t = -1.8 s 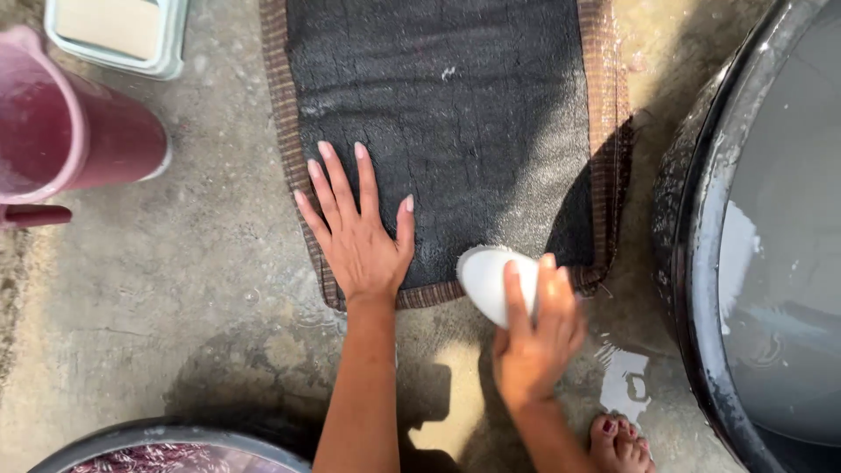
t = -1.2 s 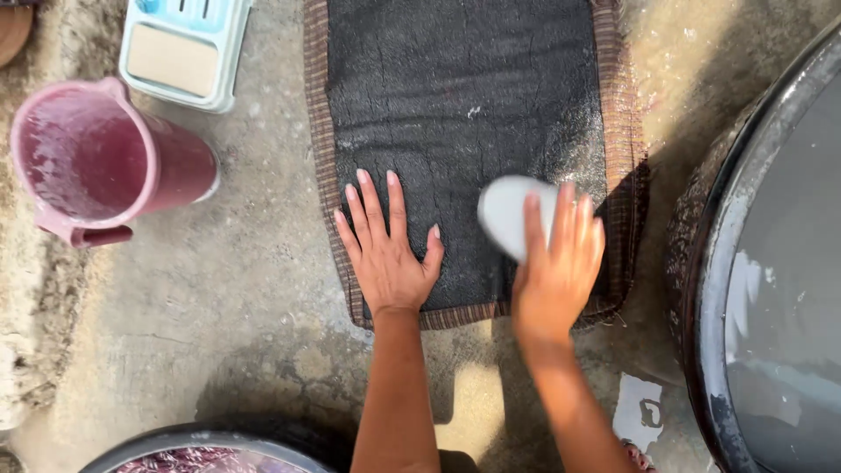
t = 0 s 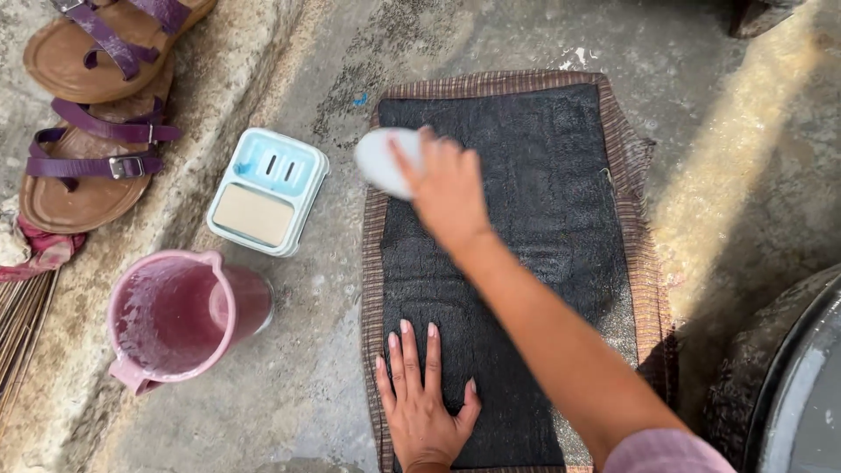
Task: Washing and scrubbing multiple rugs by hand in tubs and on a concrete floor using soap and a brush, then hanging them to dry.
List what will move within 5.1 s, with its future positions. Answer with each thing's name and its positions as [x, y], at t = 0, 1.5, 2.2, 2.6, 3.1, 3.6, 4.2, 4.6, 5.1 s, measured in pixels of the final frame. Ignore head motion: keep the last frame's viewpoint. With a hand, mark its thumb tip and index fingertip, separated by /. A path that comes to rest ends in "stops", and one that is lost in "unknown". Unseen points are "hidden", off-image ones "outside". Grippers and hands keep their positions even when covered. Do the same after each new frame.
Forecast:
dark rug with red and grey striped face: [513, 269] [493, 269] [482, 360] outside outside outside outside outside [722, 451]
white oval scrub brush: [394, 162] [772, 187] stops
left hand: [469, 380]/[427, 325] [463, 383]/[422, 329] outside/[472, 454] outside outside outside outside outside outside/[748, 406]
right hand: [443, 169]/[424, 120] [565, 219]/[636, 218] outside outside unknown

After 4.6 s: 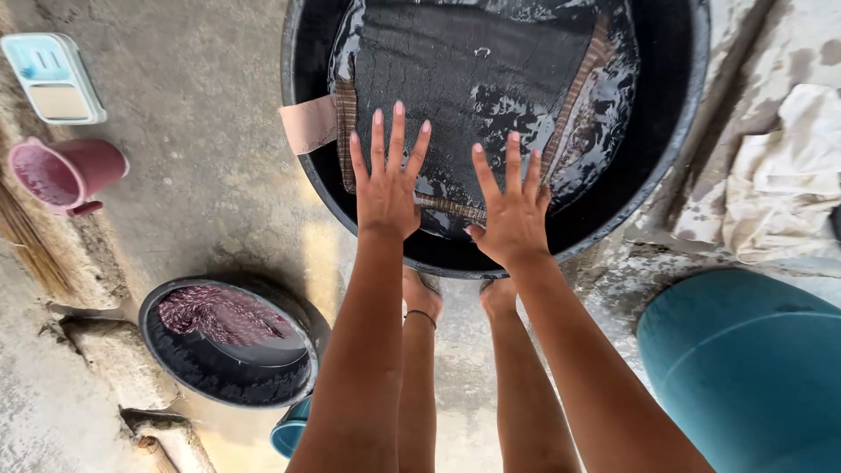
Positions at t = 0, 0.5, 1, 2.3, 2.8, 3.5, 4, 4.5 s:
dark rug with red and grey striped face: [473, 92] [425, 149] [458, 128] hidden hidden outside hidden hidden
left hand: [405, 195]/[424, 121] [421, 159]/[395, 117] [442, 242]/[427, 179] unknown
right hand: [475, 229]/[479, 147] [463, 179]/[431, 129] [487, 215]/[476, 180] unknown

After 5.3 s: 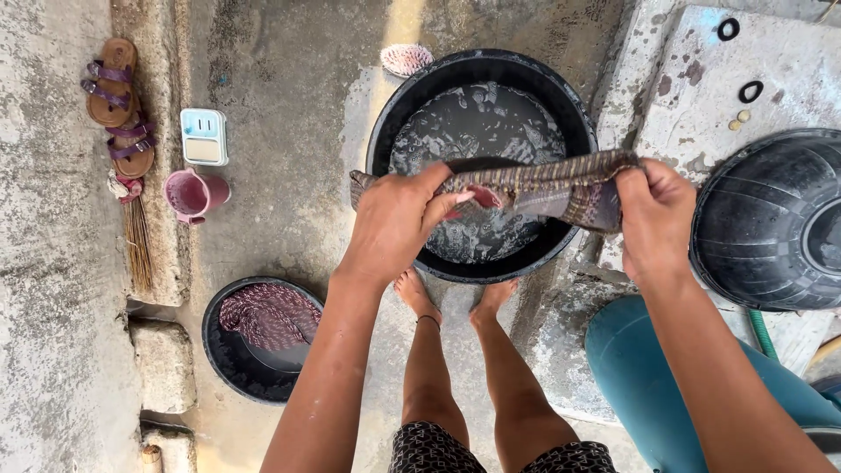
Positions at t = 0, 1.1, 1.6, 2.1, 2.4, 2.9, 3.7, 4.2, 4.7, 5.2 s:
dark rug with red and grey striped face: [519, 191] [437, 163] [433, 178] [440, 171] [439, 173] [459, 156] [475, 156] [487, 187] [491, 243] [461, 168]
left hand: [462, 194]/[439, 184] [423, 140]/[406, 121] [419, 147]/[407, 128] [429, 167]/[413, 149] [425, 160]/[410, 145] [440, 170]/[412, 162] [444, 173]/[442, 137] [472, 170]/[488, 159] [437, 270]/[447, 244] [429, 178]/[427, 159]
right hand: [624, 166]/[614, 181] [459, 132]/[457, 116] [458, 143]/[453, 129] [487, 152]/[483, 133] [482, 143]/[486, 134] [488, 141]/[499, 140] [486, 182]/[502, 181] [524, 246]/[510, 223] [594, 319]/[574, 290] [499, 162]/[493, 158]

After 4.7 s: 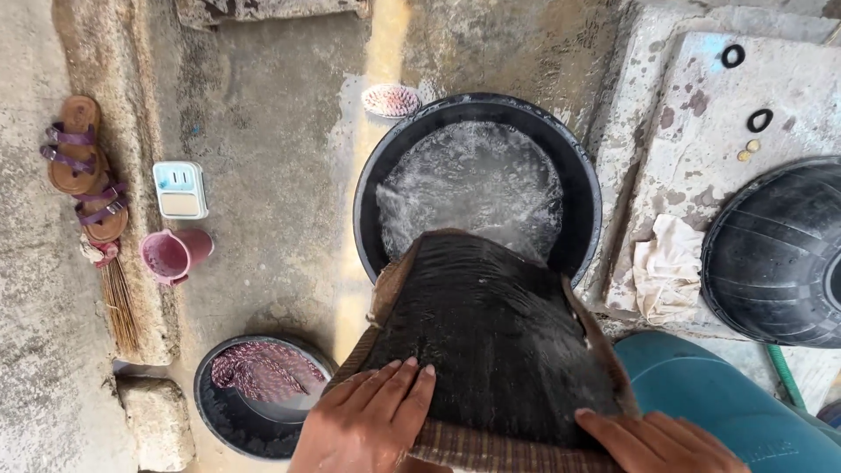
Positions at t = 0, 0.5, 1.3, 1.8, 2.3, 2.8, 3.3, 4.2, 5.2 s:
dark rug with red and grey striped face: [480, 348] [464, 208] [449, 208] [454, 184] [464, 194] [468, 204] [517, 282] hidden hidden
left hand: [409, 400]/[422, 363] [428, 220]/[426, 200] [413, 223]/[420, 196] [410, 218]/[428, 181] [422, 230]/[434, 203] [426, 215]/[431, 193] [449, 283]/[457, 271] unknown
right hand: [610, 443]/[584, 401] [504, 201]/[498, 195] [483, 193]/[479, 182] [492, 192]/[460, 174] [493, 218]/[468, 204] [498, 213]/[474, 197] [593, 297]/[563, 272] unknown

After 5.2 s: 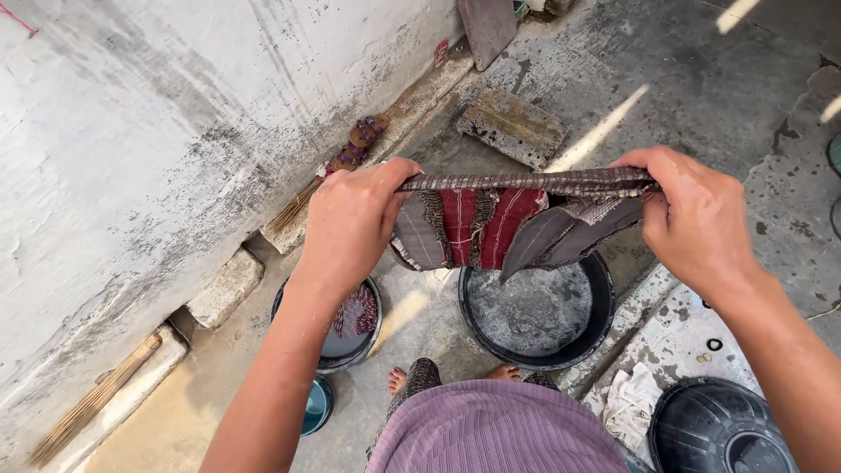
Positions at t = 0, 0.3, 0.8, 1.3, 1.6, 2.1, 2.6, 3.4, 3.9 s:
dark rug with red and grey striped face: [513, 217] [444, 152] [435, 75] [362, 14] outside outside outside outside outside
left hand: [403, 194]/[410, 172] [336, 128]/[344, 104] [349, 47]/[348, 25] outside outside outside outside outside outside
right hand: [659, 188]/[625, 163] [576, 101]/[545, 80] outside outside outside outside outside outside outside

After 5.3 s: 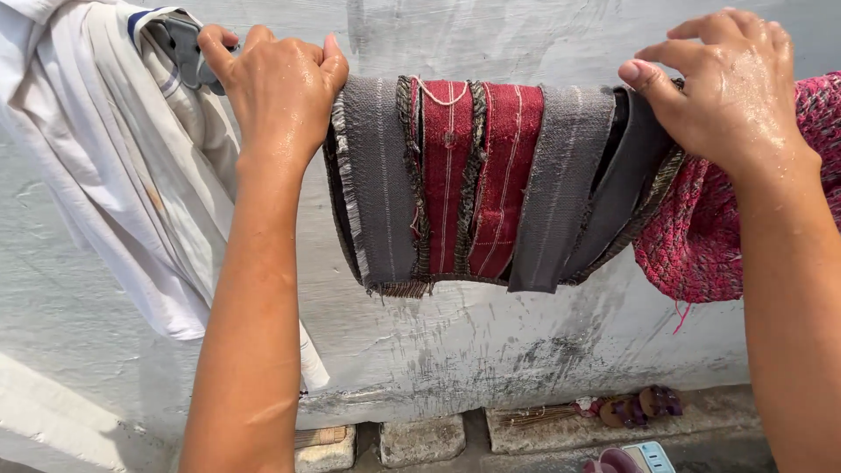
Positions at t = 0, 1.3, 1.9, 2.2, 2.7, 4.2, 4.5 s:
dark rug with red and grey striped face: [499, 184] [483, 157] [471, 154] [453, 158] [406, 152] hidden hidden
left hand: [334, 38]/[319, 92] [374, 218]/[374, 198] [372, 244]/[371, 234] [351, 247]/[348, 249] [418, 319]/[417, 306] [450, 442]/[445, 413] [442, 438]/[437, 413]
right hand: [626, 73]/[651, 48] [590, 208]/[580, 187] [545, 230]/[545, 217] [537, 234]/[530, 228] [500, 313]/[498, 303] [460, 440]/[451, 398] [470, 439]/[467, 403]

